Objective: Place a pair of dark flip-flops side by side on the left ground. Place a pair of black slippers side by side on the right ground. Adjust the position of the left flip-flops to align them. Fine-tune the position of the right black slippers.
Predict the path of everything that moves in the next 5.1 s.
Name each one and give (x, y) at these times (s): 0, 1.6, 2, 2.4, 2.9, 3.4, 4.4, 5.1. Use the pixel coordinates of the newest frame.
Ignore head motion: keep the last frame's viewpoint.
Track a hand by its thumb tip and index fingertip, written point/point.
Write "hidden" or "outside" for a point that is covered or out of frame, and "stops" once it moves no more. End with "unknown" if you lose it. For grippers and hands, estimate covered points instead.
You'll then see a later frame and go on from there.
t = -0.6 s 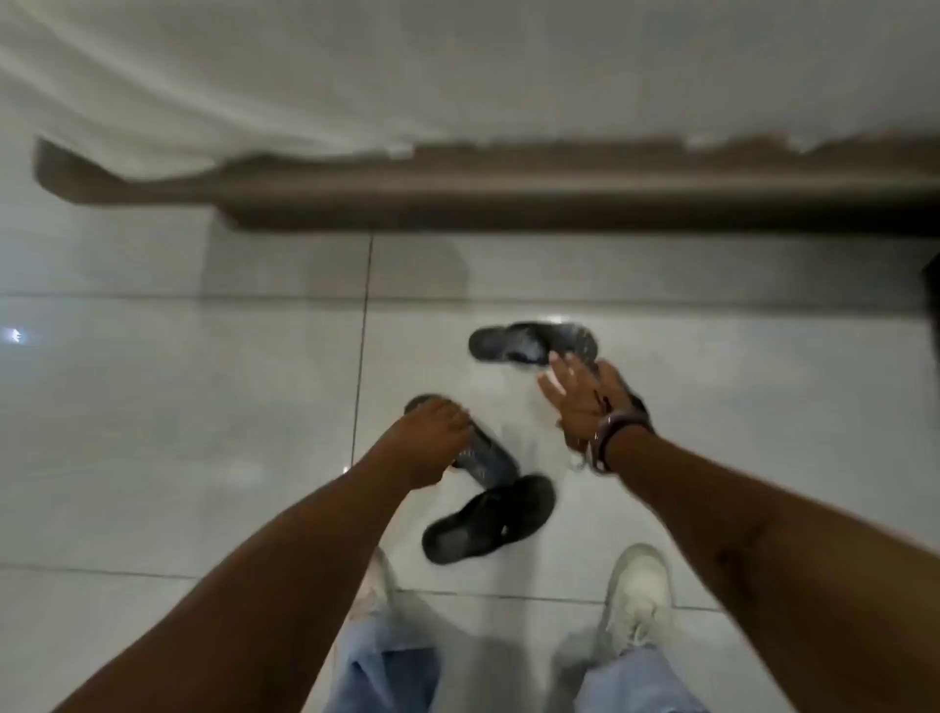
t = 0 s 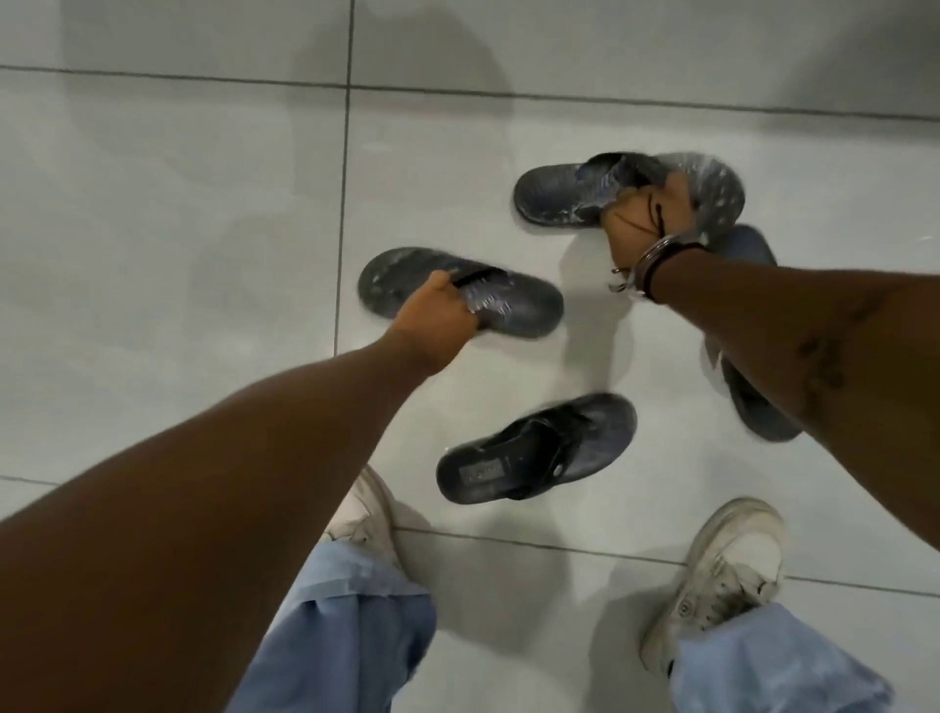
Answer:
dark patterned flip-flop: (461, 291) (397, 281) (397, 281) (397, 281) (396, 266) (391, 277) (287, 176) (331, 180)
dark patterned flip-flop: (629, 193) (492, 272) (492, 272) (492, 272) (492, 272) (477, 285) (363, 198) (399, 196)
black slipper: (538, 448) (807, 400) (835, 340) (828, 331) (800, 317) (800, 317) (800, 317) (808, 337)
black slipper: (754, 335) (924, 321) (903, 336) (895, 328) (895, 328) (895, 328) (895, 328) (903, 341)
left hand: (453, 342)/(453, 337) (892, 403)/(853, 407) (875, 379)/(861, 378) (758, 331)/(740, 329) (464, 291)/(432, 301) (453, 265)/(430, 284) (328, 186)/(326, 194) (626, 243)/(590, 196)
right hand: (649, 241)/(644, 258) (933, 373)/(914, 367) (919, 372)/(902, 365) (820, 347)/(822, 320) (564, 297)/(614, 280) (550, 304)/(596, 290) (524, 329)/(560, 263) (834, 329)/(876, 325)

